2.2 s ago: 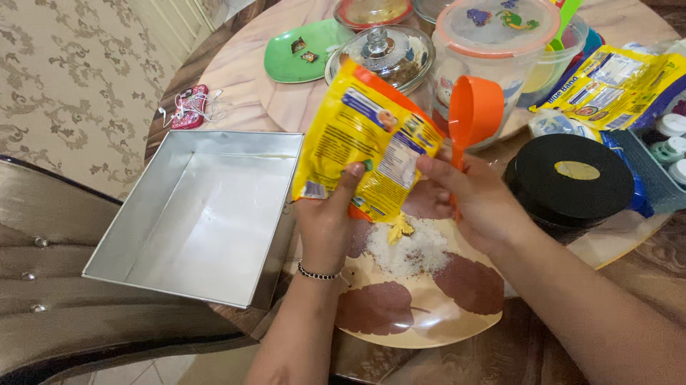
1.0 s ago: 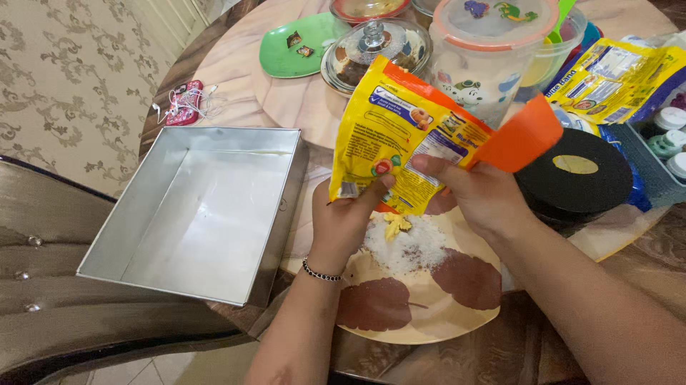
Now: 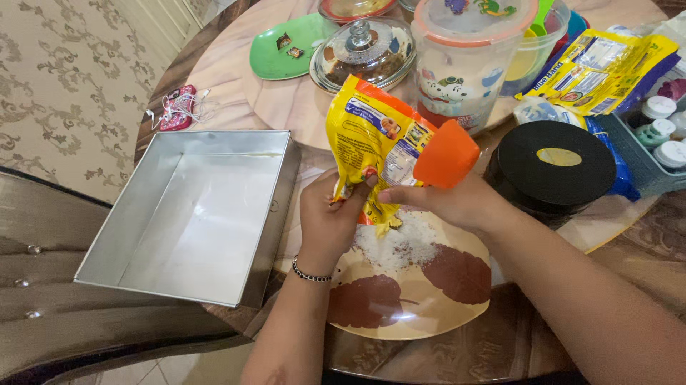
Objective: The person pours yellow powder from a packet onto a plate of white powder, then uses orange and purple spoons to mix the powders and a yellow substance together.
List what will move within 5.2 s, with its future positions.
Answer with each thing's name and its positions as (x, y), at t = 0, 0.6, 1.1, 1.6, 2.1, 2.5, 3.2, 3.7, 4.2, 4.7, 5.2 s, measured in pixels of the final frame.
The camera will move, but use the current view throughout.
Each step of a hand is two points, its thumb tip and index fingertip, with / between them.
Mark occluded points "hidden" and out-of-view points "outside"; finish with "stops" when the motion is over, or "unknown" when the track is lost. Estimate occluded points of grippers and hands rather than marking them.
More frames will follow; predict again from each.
yellow margarine packet with orange edges: (381, 144) (379, 125) (370, 136) (376, 128) (372, 139) (369, 124) (378, 103) (377, 109) (364, 135) (374, 135) (384, 132)
orange measuring spoon: (446, 158) (463, 162) (455, 185) (461, 152) (480, 172) (464, 136) (471, 129) (470, 129) (459, 141) (451, 138) (437, 164)
left hand: (375, 176)/(373, 179) (378, 175)/(369, 149) (379, 177)/(364, 154) (381, 177)/(368, 159) (386, 187)/(379, 165) (379, 176)/(373, 153) (368, 166)/(374, 189) (370, 168)/(369, 178) (397, 184)/(381, 166) (383, 190)/(374, 168) (382, 188)/(379, 169)
right hand: (368, 187)/(370, 161) (372, 169)/(373, 147) (368, 180)/(374, 150) (376, 188)/(375, 160) (369, 180)/(372, 144) (376, 189)/(377, 159) (388, 178)/(389, 142) (387, 173)/(390, 137) (381, 172)/(383, 145) (385, 193)/(384, 164) (369, 203)/(377, 158)

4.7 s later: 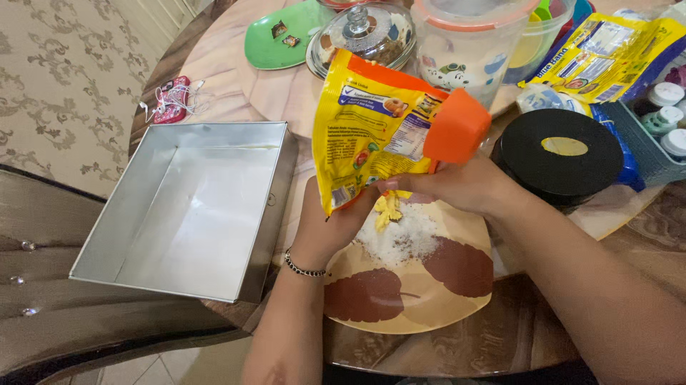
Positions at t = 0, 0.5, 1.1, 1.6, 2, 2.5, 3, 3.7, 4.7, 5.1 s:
yellow margarine packet with orange edges: (375, 126) (385, 124) (379, 128) (371, 121) (365, 122) (518, 42) outside (607, 63) stops
orange measuring spoon: (456, 129) (440, 156) (413, 173) (417, 165) (457, 137) outside outside outside (498, 212) (493, 217)
left hand: (385, 184)/(376, 161) (384, 182)/(380, 162) (378, 195)/(371, 173) (374, 189)/(367, 168) (368, 188)/(363, 163) (262, 152)/(322, 146) (345, 162)/(359, 153) (309, 149)/(310, 131) (349, 174)/(341, 149) (341, 168)/(339, 149)
right hand: (387, 186)/(385, 156) (370, 196)/(378, 150) (389, 206)/(385, 172) (375, 212)/(376, 168) (383, 165)/(391, 145) (566, 77)/(589, 42) outside outside (472, 263)/(507, 248) (518, 260)/(514, 234)

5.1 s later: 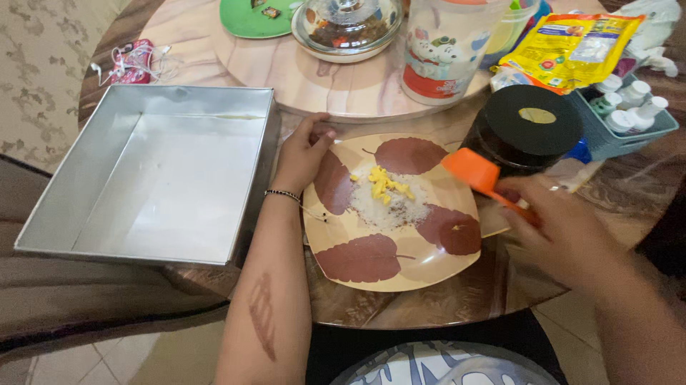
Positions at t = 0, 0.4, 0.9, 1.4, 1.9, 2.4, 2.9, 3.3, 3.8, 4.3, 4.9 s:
orange measuring spoon: (479, 176) (399, 172) (387, 180) (384, 174) (404, 187) (386, 186) (387, 186) (370, 168) (359, 169) (358, 186) (386, 162)
left hand: (331, 136)/(329, 117) (334, 134)/(329, 119) (337, 133)/(336, 133) (339, 146)/(339, 146) (342, 144)/(335, 149) (340, 147)/(339, 146) (339, 147)/(337, 147) (340, 147)/(338, 147) (340, 147)/(338, 148) (340, 147)/(339, 148) (343, 146)/(332, 153)
right hand: (502, 212)/(496, 191) (436, 200)/(423, 182) (432, 201)/(420, 193) (422, 187)/(413, 183) (439, 209)/(430, 191) (423, 200)/(428, 201) (416, 193)/(424, 192) (401, 167)/(411, 173) (392, 144)/(406, 168) (377, 172)/(384, 172) (427, 163)/(430, 166)

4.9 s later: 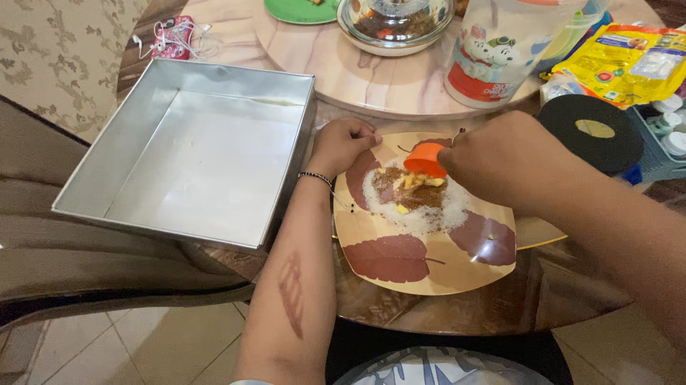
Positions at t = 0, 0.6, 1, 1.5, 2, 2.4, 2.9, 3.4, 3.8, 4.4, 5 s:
orange measuring spoon: (428, 160) (422, 169) (421, 179) (413, 180) (434, 174) (429, 176) (479, 176) (444, 166) (450, 160) (430, 163) (425, 172)
right hand: (472, 165)/(474, 169) (456, 159)/(469, 174) (469, 184)/(467, 191) (440, 184)/(457, 185) (482, 181)/(470, 179) (485, 193)/(457, 173) (529, 201)/(528, 202) (474, 167)/(477, 177) (475, 168)/(480, 153) (452, 177)/(447, 152) (448, 186)/(445, 171)

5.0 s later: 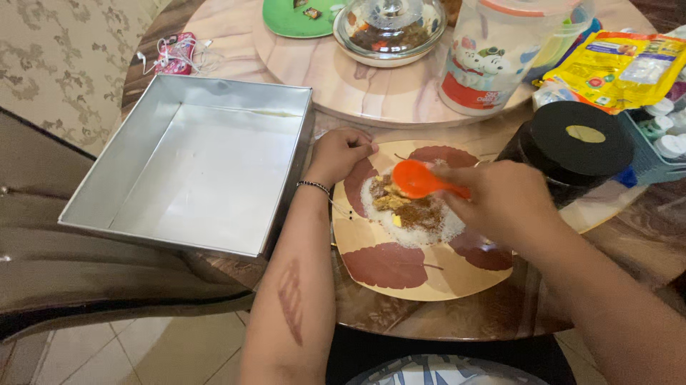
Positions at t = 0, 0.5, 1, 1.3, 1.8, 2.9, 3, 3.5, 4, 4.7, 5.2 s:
orange measuring spoon: (421, 181) (405, 181) (405, 182) (406, 182) (407, 180) (419, 180) (424, 180) (441, 190) (446, 187) (442, 156) (445, 169)
right hand: (444, 194)/(441, 180) (438, 198)/(419, 187) (440, 210)/(418, 196) (443, 209)/(418, 193) (449, 209)/(420, 192) (447, 202)/(433, 183) (445, 195)/(441, 182) (470, 191)/(462, 184) (471, 171)/(461, 172) (469, 146)/(447, 144) (461, 159)/(468, 150)

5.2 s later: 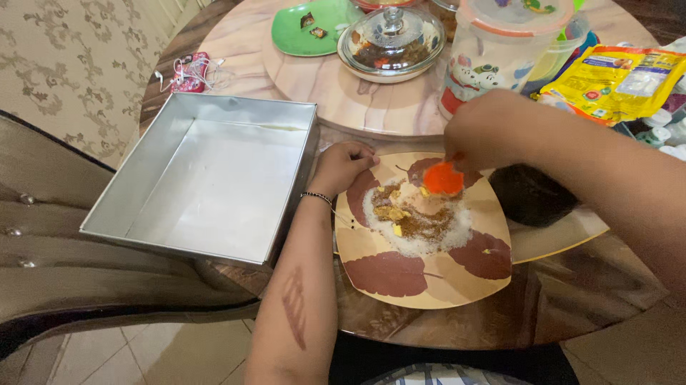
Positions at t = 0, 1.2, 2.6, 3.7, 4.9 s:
orange measuring spoon: (444, 179) (438, 177) (428, 187) (440, 179) (443, 189)
right hand: (459, 169)/(466, 160) (454, 158)/(458, 162) (443, 184)/(451, 177) (460, 176)/(462, 176) (444, 186)/(446, 184)

